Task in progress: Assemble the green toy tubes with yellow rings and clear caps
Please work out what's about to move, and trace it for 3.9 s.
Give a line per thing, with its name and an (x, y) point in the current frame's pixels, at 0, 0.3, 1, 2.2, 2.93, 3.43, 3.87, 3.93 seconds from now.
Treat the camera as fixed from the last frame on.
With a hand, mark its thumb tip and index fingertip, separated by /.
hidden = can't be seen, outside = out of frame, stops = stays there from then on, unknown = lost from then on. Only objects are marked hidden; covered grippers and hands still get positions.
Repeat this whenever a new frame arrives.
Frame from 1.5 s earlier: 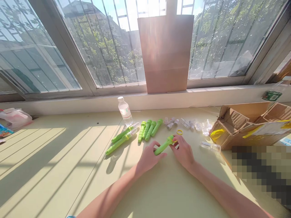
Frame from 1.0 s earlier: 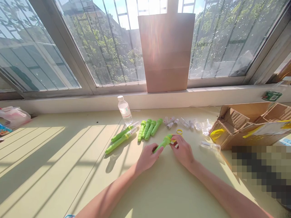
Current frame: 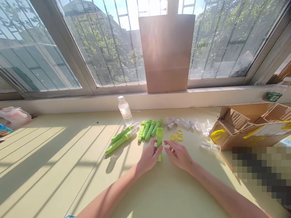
green toy tube: (160, 144) (164, 146) (177, 145) (177, 145) (172, 139) (173, 139) (176, 136) (177, 135)
yellow ring: (160, 133) (167, 139) (176, 133) (175, 132) (170, 133) (171, 134) (174, 131) (176, 130)
small white insert with red button: (166, 121) (166, 121) (166, 121) hidden (164, 126) (167, 127) (172, 122) (174, 120)
left hand: (163, 147)/(162, 145) (166, 154)/(166, 144) (164, 148)/(165, 142) (166, 121)/(168, 119) (164, 121)/(166, 120) (169, 124)/(168, 124) (171, 121)/(170, 121) (169, 120)/(170, 122)
right hand: (166, 149)/(163, 145) (165, 148)/(165, 150) (175, 135)/(172, 139) (175, 134)/(172, 139) (169, 141)/(172, 145) (169, 142)/(172, 145) (171, 139)/(171, 139) (173, 137)/(172, 138)

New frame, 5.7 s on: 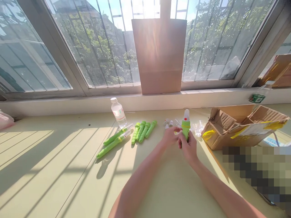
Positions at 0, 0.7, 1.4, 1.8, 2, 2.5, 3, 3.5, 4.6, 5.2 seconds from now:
green toy tube: (186, 131) (170, 138) (168, 139) (167, 139) stops
yellow ring: (186, 126) (166, 133) (163, 134) stops
small white insert with red button: (186, 115) (162, 127) hidden hidden hidden hidden hidden hidden hidden hidden
clear plastic cap: hidden (156, 122) (155, 128) (153, 127) (153, 127) (154, 127) (153, 128) (154, 128) (154, 128) (157, 129)
left hand: (181, 135)/(180, 135) (156, 113)/(153, 116) (159, 124)/(154, 125) (158, 124)/(153, 125) (157, 124)/(153, 124) (157, 124)/(153, 125) (157, 125)/(153, 125) (158, 127)/(154, 126) (159, 126)/(155, 124) (156, 113)/(154, 122)
right hand: (179, 132)/(179, 132) (168, 143)/(167, 140) (168, 143)/(169, 140) (167, 143)/(168, 139) (168, 141)/(167, 141) (167, 142)/(166, 140) (166, 143)/(167, 140) (167, 142)/(165, 142) (166, 142)/(165, 141) (166, 143)/(165, 143)

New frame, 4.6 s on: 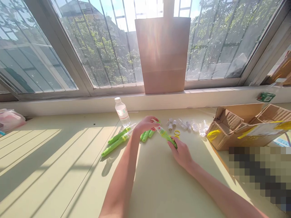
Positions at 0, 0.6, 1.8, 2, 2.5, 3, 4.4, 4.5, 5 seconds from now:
green toy tube: (169, 139) (168, 138) (166, 138) (168, 138) (168, 137) hidden (167, 140) (168, 140) (157, 142)
clear plastic cap: (157, 127) (161, 128) (161, 127) (163, 128) (163, 127) (162, 128) (165, 128) (167, 129) (163, 119)
left hand: (163, 125)/(159, 123) (159, 112)/(158, 121) (162, 112)/(161, 121) (163, 112)/(160, 123) (162, 111)/(162, 121) (166, 111)/(160, 124) (172, 117)/(165, 124) (174, 117)/(167, 123) (170, 124)/(165, 118)
right hand: (170, 141)/(169, 140) (169, 142)/(169, 143) (167, 145)/(172, 148) (168, 143)/(172, 146) (165, 147)/(171, 147) unknown

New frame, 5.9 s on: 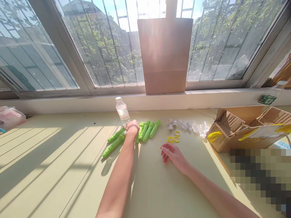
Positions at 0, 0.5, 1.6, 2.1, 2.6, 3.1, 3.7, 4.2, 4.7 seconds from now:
green toy tube: (124, 143) (131, 144) stops
green toy tube: (155, 129) (155, 129) (163, 126) (163, 132) stops
yellow ring: (176, 140) (176, 140) (174, 133) (174, 132) (175, 134) (175, 134) (174, 134) (172, 134) (171, 134)
left hand: (137, 128)/(137, 126) (146, 129)/(144, 127) (162, 131)/(164, 123) (163, 136)/(166, 130) (162, 136)/(166, 131) (157, 137)/(165, 131) (156, 137)/(165, 132) (157, 135)/(163, 130) (159, 135)/(164, 131)
right hand: (161, 147)/(162, 151) (165, 145)/(165, 150) (174, 131)/(173, 134) (177, 129)/(176, 131) (172, 130)/(173, 130) (178, 129)/(176, 131) (176, 128)/(171, 132) (167, 132)/(169, 130) (162, 137)/(168, 131)

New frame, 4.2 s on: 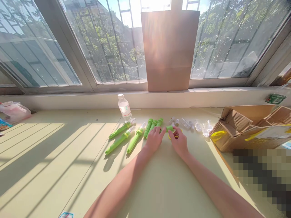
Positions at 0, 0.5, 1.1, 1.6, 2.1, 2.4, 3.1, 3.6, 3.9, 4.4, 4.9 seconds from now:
right hand: (169, 131)/(171, 128) (164, 135)/(170, 129) stops

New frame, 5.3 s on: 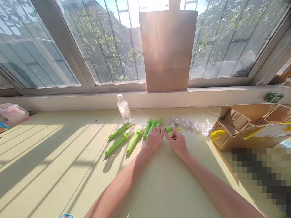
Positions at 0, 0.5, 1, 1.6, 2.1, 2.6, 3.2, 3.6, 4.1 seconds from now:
green toy tube: (164, 131) (165, 134) (164, 135) (164, 135) (165, 137) (164, 136) stops
left hand: (160, 133)/(163, 128) (164, 135)/(164, 131) (168, 137)/(163, 135) (168, 137)/(162, 135) (171, 140)/(164, 137) (168, 138)/(163, 135) (167, 137)/(162, 135) stops
right hand: (165, 133)/(169, 128) (176, 129)/(172, 134) (172, 131)/(172, 136) (175, 130)/(174, 136) (175, 128)/(171, 131) (175, 133)/(174, 129) (172, 130)/(171, 131) (167, 132)/(170, 131) (164, 134)/(171, 133)

